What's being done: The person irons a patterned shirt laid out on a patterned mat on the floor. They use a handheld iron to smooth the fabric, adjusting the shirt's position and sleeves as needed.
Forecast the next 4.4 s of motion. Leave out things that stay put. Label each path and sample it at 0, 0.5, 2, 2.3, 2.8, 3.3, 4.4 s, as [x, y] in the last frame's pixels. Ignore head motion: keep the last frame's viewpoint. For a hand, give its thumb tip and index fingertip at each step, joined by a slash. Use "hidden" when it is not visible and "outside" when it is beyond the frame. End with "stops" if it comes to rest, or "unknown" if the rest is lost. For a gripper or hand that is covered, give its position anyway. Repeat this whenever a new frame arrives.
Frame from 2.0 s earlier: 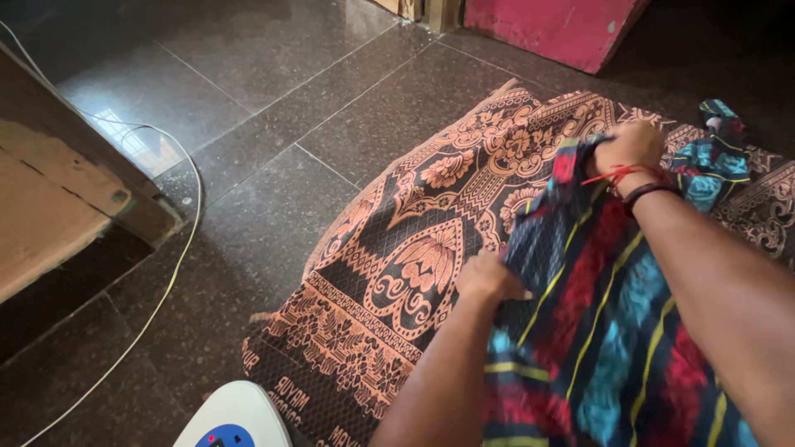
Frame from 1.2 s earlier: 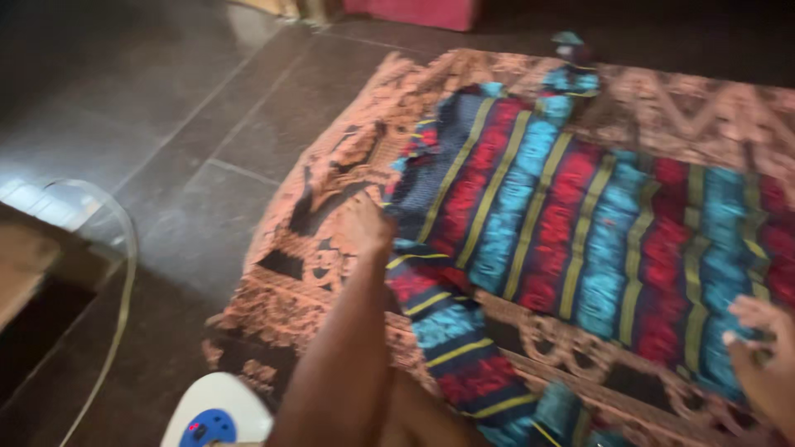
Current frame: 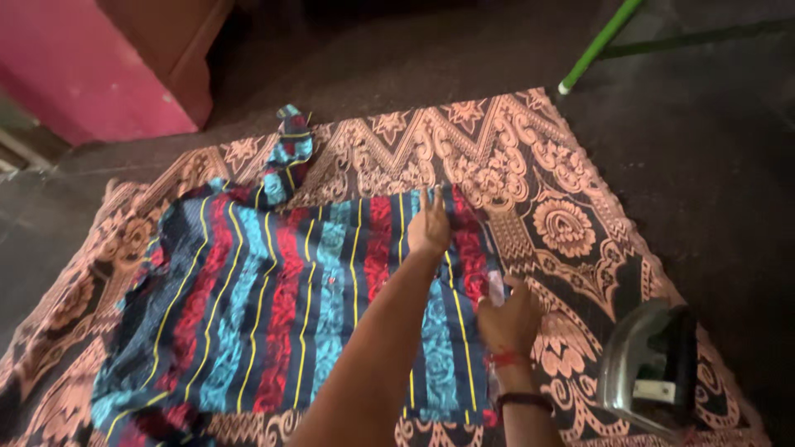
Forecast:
striped navy, red and turquoise shirt: [304, 302] [305, 304] [337, 279] [318, 273] [328, 279] [322, 293] [325, 295]
left hand: [441, 222]/[437, 186] [433, 199]/[434, 182] [170, 397]/[170, 391] [148, 370]/[141, 369] [147, 387]/[138, 403] [142, 427]/[134, 446] [134, 394]/[133, 396]
right hand: [490, 296]/[511, 279] [478, 309]/[492, 298] [483, 353]/[511, 339] [482, 375]/[502, 368] [502, 362]/[501, 379] [510, 389]/[509, 403] [388, 393]/[401, 352]

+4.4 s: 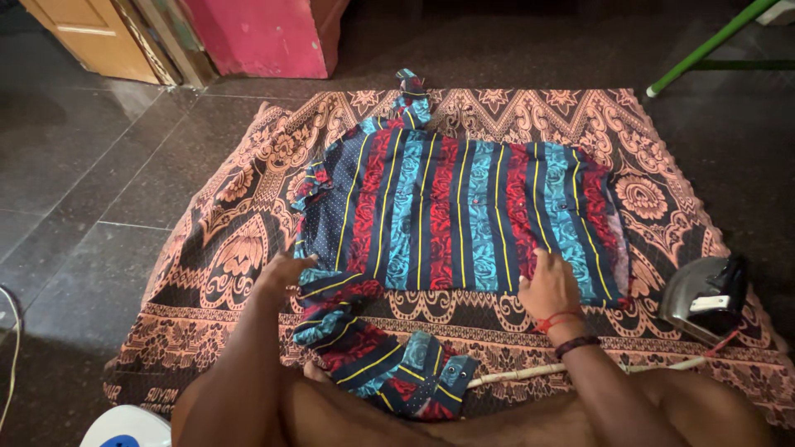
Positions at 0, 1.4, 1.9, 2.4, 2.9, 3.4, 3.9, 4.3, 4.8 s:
striped navy, red and turquoise shirt: [453, 217] [450, 219] [457, 225] [454, 223] [470, 216] [471, 214] [472, 215] [462, 218] [457, 216]
left hand: [313, 260]/[302, 265] [306, 281]/[291, 286] [358, 230]/[353, 216] [585, 258]/[583, 245] [641, 279]/[620, 270] [633, 267]/[623, 267] [593, 185]/[609, 170] [605, 172]/[605, 170] [586, 150]/[586, 149]
right hand: [524, 279]/[539, 252] [608, 282]/[623, 279] [596, 234]/[613, 234] [606, 237]/[619, 246] [614, 229]/[605, 216] [615, 224]/[618, 217] [594, 226]/[621, 200] stops

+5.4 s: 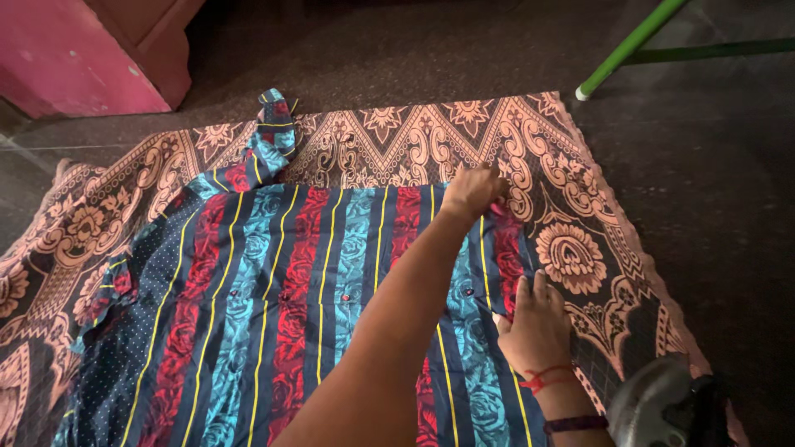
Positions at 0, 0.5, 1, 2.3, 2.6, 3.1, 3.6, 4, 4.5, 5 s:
striped navy, red and turquoise shirt: [317, 314] [319, 316] [317, 314] [306, 346] [312, 341] [309, 336] [309, 339] [332, 326] [312, 343] [298, 359]
left hand: [493, 195]/[496, 192] [491, 179]/[495, 170] [484, 250]/[483, 207] outside outside outside outside outside outside outside
right hand: [500, 322]/[526, 280] [501, 322]/[529, 281] [502, 316]/[532, 280] [558, 446]/outside [559, 437]/[577, 426] outside [565, 436]/outside outside [557, 424]/[556, 416] outside

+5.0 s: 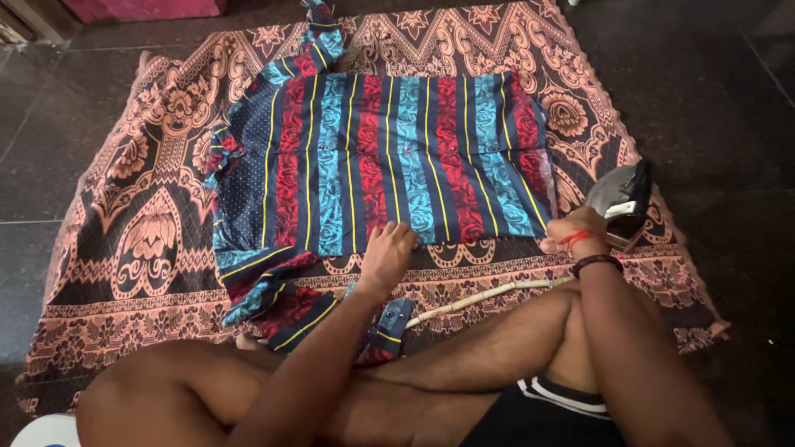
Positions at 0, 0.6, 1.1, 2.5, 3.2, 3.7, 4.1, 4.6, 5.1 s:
left hand: [408, 245]/[412, 242] [438, 245]/[441, 236] [460, 240]/[464, 232] [470, 252]/[467, 246] [483, 263]/[495, 247] [438, 231]/[423, 213] [440, 240]/[430, 210] [531, 274]/[535, 238] [528, 267]/[537, 232]
right hand: [556, 229]/[566, 234] [553, 225]/[555, 233] [555, 222]/[563, 224] [544, 231]/[561, 220] [509, 228]/[511, 219] [503, 234]/[517, 245] [515, 216]/[527, 218] [522, 175]/[524, 164] [532, 174]/[533, 169]

